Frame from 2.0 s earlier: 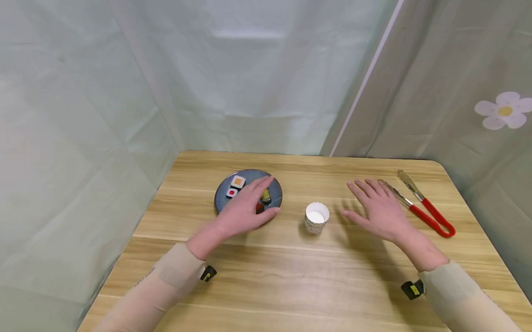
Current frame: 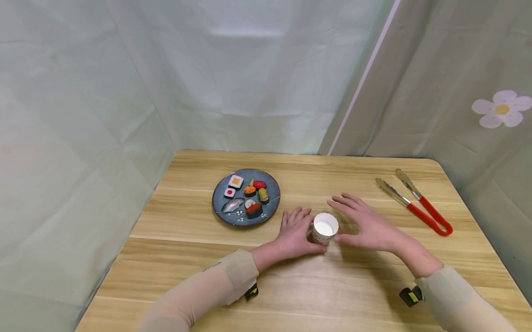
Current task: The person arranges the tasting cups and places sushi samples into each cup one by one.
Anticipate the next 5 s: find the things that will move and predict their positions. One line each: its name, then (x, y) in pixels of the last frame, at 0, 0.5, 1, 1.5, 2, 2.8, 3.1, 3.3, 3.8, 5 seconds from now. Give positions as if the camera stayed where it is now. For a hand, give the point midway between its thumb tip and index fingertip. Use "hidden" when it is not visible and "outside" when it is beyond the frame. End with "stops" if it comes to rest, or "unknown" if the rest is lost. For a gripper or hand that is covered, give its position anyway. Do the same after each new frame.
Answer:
white paper cup with blue pattern: (325, 226) (327, 227) (327, 228) (326, 227) (327, 227) (327, 225) (330, 217) (337, 205) (354, 180) (355, 173)
right hand: (323, 220) (318, 227) (317, 228) (316, 228) (317, 228) (317, 228) (323, 218) (329, 206) (348, 179) (348, 173)

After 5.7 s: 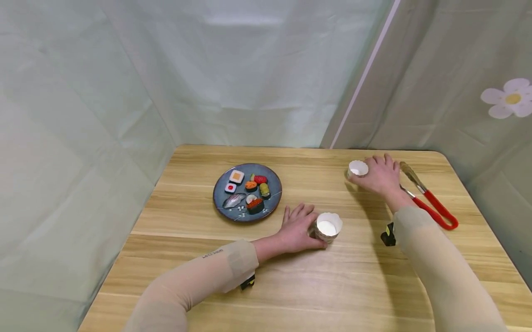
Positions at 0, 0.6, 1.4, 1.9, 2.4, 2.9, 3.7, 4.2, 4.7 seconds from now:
right hand: (349, 169) (354, 163) (348, 171) (334, 184) (325, 204) (326, 214) stops

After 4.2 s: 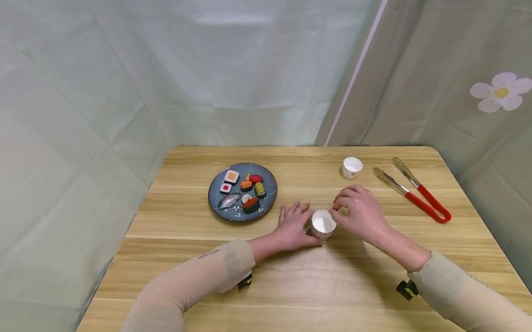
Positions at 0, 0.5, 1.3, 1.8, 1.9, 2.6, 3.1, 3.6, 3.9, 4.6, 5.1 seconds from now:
green paper cup: (323, 223) (324, 222) (324, 221) (324, 221) (324, 221) (326, 216) (346, 197) (354, 192) (357, 190) stops
right hand: (324, 213) (324, 212) (324, 211) (324, 211) (324, 211) (329, 202) (352, 187) (359, 183) (363, 181) stops

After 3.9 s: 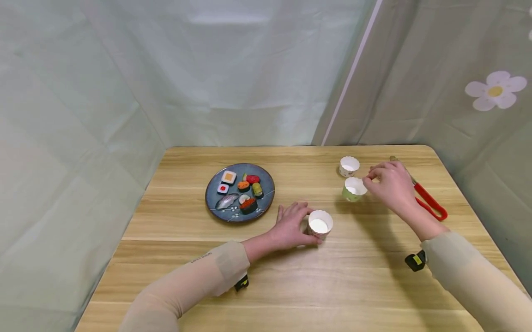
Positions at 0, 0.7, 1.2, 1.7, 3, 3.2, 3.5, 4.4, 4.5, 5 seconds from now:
right hand: (360, 181) (359, 177) (358, 177) (357, 177) (357, 171) (354, 171) (345, 178) (322, 211) (321, 214) (317, 223)

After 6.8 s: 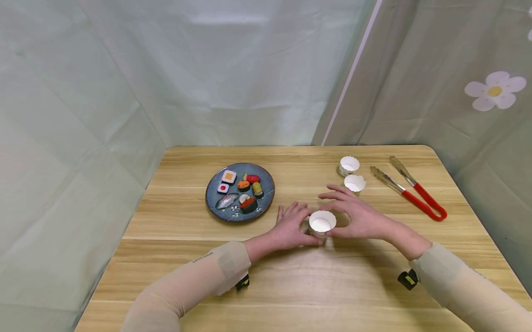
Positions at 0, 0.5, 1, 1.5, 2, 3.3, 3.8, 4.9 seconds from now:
white patterned paper cup: (322, 222) (323, 221) (329, 211) (345, 204) (358, 204) stops
right hand: (314, 224) (316, 223) (323, 213) (340, 205) (352, 205) (352, 207) (352, 206) (349, 199)

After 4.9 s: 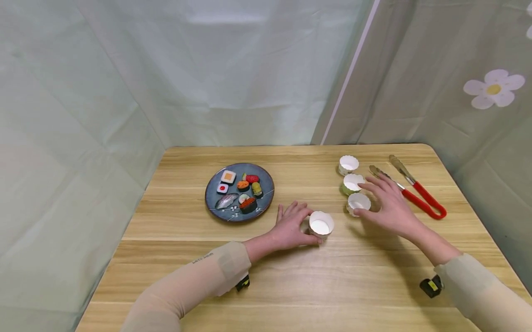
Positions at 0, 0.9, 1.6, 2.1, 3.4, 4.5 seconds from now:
paper cup with reddish pattern: (321, 224) (321, 224) (322, 225) (321, 224) (322, 220) (360, 217)
right hand: (348, 199) (320, 199) (306, 211) (304, 214) (311, 207) (355, 203)

